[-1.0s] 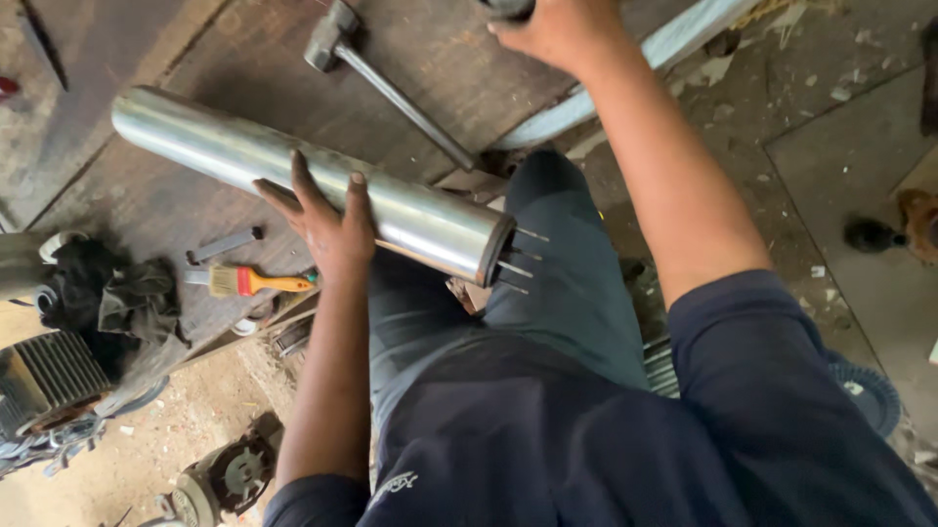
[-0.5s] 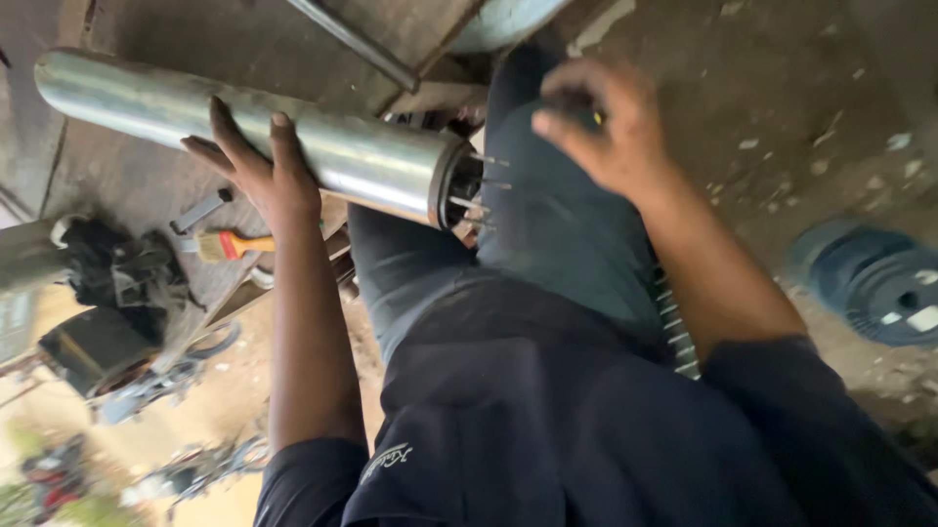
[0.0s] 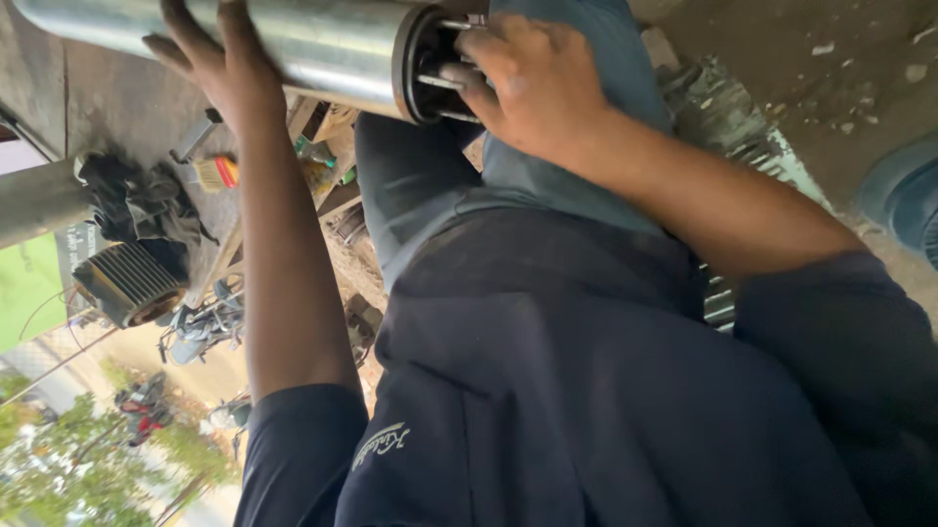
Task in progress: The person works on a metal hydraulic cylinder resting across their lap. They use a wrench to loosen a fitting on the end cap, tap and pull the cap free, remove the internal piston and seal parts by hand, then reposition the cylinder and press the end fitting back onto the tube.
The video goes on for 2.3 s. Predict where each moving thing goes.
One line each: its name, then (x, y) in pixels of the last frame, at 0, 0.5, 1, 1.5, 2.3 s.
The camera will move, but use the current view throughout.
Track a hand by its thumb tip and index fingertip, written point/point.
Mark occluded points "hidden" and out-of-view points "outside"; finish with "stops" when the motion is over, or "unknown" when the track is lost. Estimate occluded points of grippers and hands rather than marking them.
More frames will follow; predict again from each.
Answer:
shiny steel cylinder: (232, 37) (237, 15) (232, 24) outside outside
dark round end fitting: (463, 66) (446, 50) (456, 20) (456, 13) outside
left hand: (225, 6)/outside outside (264, 11)/outside outside outside
right hand: (457, 85)/(465, 41) (445, 64)/(446, 14) (541, 31)/(547, 7) unknown

